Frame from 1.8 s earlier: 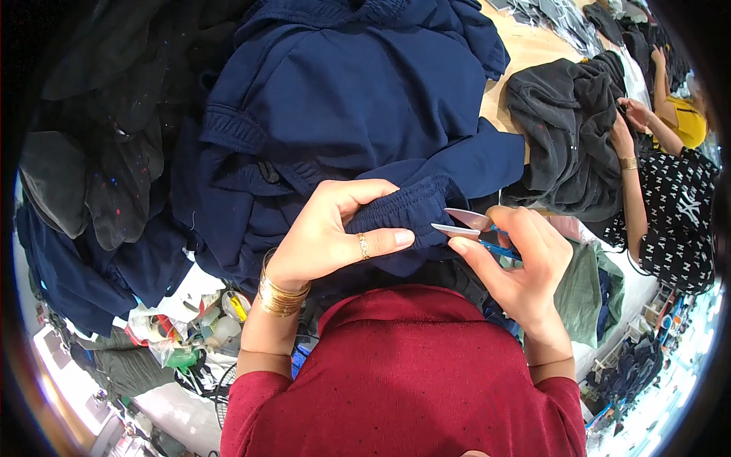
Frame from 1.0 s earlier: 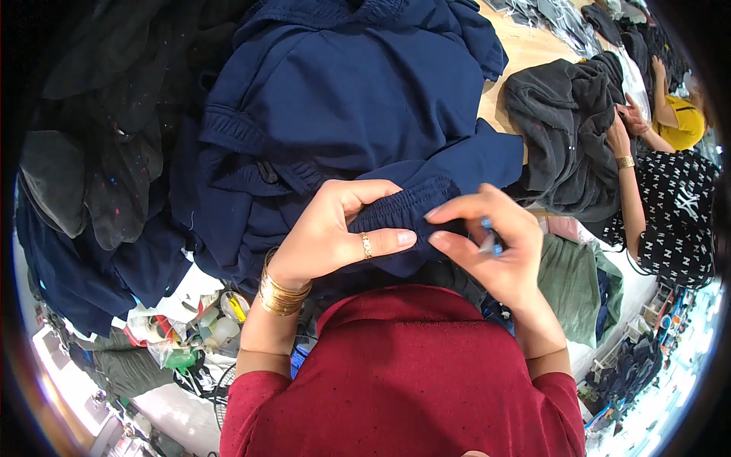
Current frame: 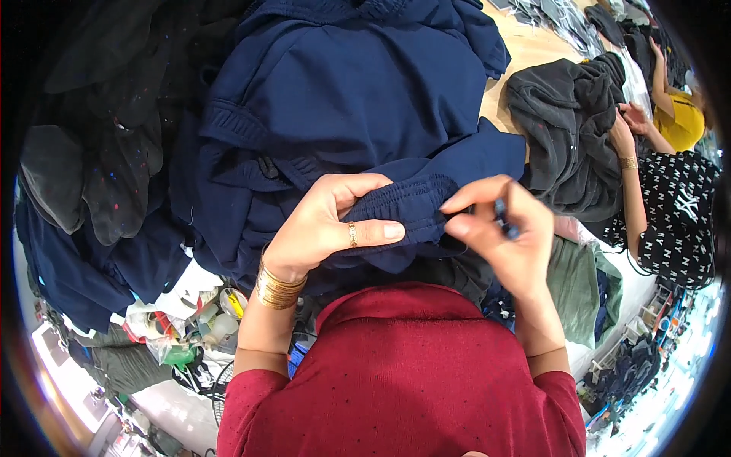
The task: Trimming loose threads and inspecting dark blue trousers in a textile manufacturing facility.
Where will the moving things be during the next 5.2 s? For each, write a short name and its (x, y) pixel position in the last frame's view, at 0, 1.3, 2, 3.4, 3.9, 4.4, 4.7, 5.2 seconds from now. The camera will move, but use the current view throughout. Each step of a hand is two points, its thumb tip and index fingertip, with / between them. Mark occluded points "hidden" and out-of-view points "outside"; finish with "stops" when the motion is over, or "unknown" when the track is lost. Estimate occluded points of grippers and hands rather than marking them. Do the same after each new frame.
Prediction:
blue-handled thread snips: (503, 219) (483, 199) (553, 172) (564, 154) (496, 213) (492, 212) stops
left hand: (401, 233)/(413, 205) (385, 234)/(403, 201) (361, 244)/(377, 203) (398, 186)/(408, 185) unknown
right hand: (450, 219)/(459, 202) (463, 210)/(480, 192) (521, 183)/(514, 178) (539, 143)/(528, 156) (471, 227)/(497, 203) (470, 222)/(499, 208) stops

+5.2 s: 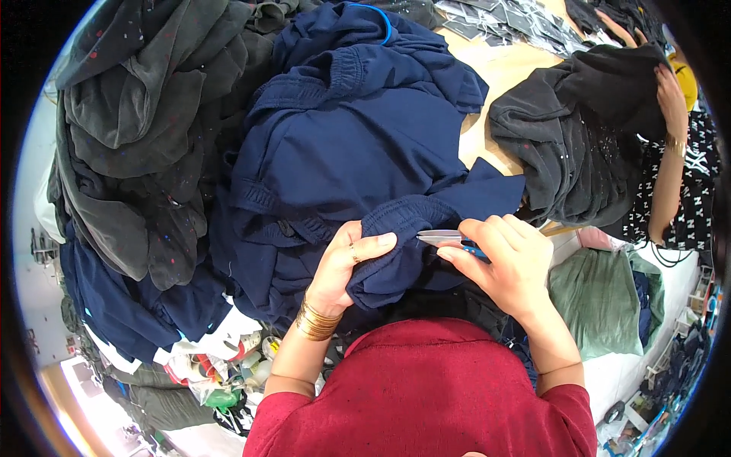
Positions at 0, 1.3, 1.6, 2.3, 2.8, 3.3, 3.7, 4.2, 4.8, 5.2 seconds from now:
dark blue trousers: (402, 249) (339, 159) (358, 169) (434, 204) (407, 211) (388, 239) (389, 261) (375, 226) (375, 236) (369, 239)
blue-handled thread snips: (460, 241) (563, 60) (589, 80) (521, 112) (528, 120) (458, 152) (438, 185) (446, 175) (436, 188) (425, 186)
left hand: (389, 233)/(407, 225) (133, 174)/(131, 137) (172, 180)/(139, 163) (417, 150)/(428, 104) (424, 157)/(408, 149) (406, 180)/(394, 150) (389, 173)/(391, 157) (349, 166)/(346, 163) (355, 179)/(353, 175) (354, 168)/(350, 173)
right hand: (443, 250)/(466, 234) (540, 82)/(539, 71) (558, 84)/(567, 89) (509, 122)/(478, 117) (482, 113)/(480, 107) (423, 150)/(429, 142) (427, 176)/(416, 160) (425, 191)/(448, 166) (416, 203)/(443, 178) (413, 204)/(444, 186)

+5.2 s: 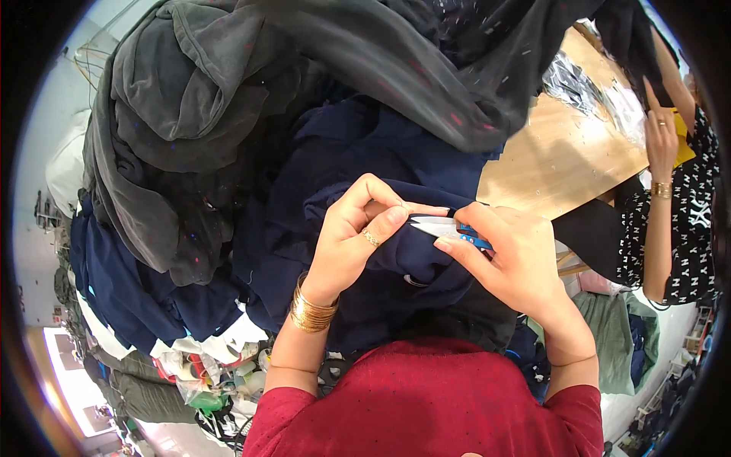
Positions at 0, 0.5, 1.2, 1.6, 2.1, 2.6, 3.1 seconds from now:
dark blue trousers: (405, 268) (403, 253) (428, 254) (534, 275) (502, 275) (476, 261) (476, 253)
blue-handled thread snips: (455, 230) (472, 231) (512, 222) (617, 221) (555, 218) (588, 220) (589, 209)
left hand: (401, 209)/(396, 212) (362, 191)/(362, 194) (371, 170)/(364, 172) (528, 267)/(528, 193) (501, 247)/(487, 230) (376, 206)/(374, 210) (383, 211)/(379, 214)
right hand: (444, 244)/(469, 231) (449, 254)/(450, 224) (483, 244)/(510, 237) (555, 239)/(598, 225) (510, 257)/(533, 211) (565, 232)/(551, 215) (570, 221)/(558, 212)

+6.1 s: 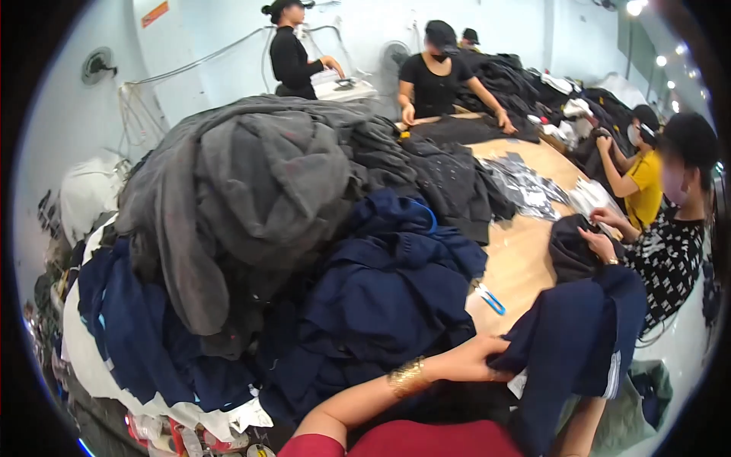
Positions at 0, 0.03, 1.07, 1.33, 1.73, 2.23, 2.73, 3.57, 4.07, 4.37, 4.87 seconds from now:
dark blue trousers: (571, 343) (571, 347) (506, 373) (541, 364) (571, 380) (560, 398) (531, 424) (562, 372) (422, 346) (367, 376) (341, 364)
left hand: (511, 363)/(522, 344) (509, 375)/(521, 356) (519, 356)/(522, 355) (535, 360)/(534, 328) (536, 361)/(541, 346) (531, 365)/(537, 363) outside/(540, 452) (507, 324)/(517, 334) (327, 338)/(332, 302) (282, 317)/(279, 301) (245, 319)/(245, 307)
right hand: (495, 328)/(496, 310) (504, 331)/(504, 313) (522, 406)/(533, 378) (567, 366)/(569, 352) (610, 363)/(613, 347) (629, 367)/(633, 358) (513, 417)/(511, 411) (603, 392)/(607, 373) (587, 262)/(581, 248) (484, 267)/(480, 260) (438, 328)/(426, 313)

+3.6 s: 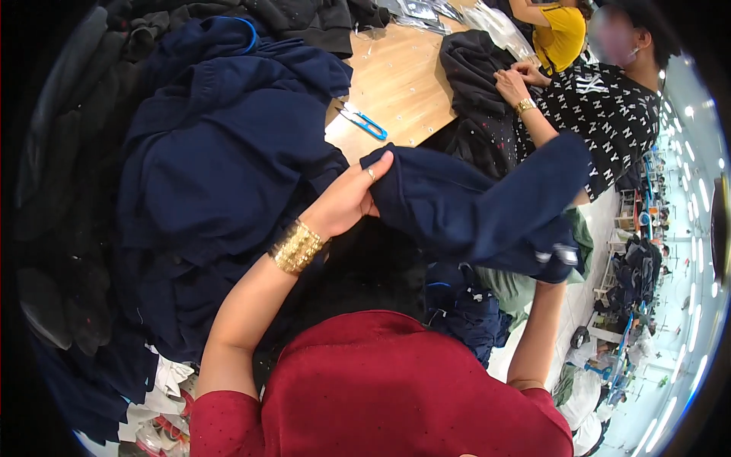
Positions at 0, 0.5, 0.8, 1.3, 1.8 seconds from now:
dark blue trousers: (480, 211) (275, 215) (233, 278) (186, 291) (205, 237)
left hand: (390, 155)/(408, 166) (130, 289)/(118, 226) (112, 266)/(105, 244) (83, 303)/(78, 287) (107, 250)/(85, 248)
right hand: (541, 242)/(541, 218) (500, 73)/(488, 56) (336, 79)/(328, 70) (276, 190)/(246, 173) (303, 101)/(300, 79)

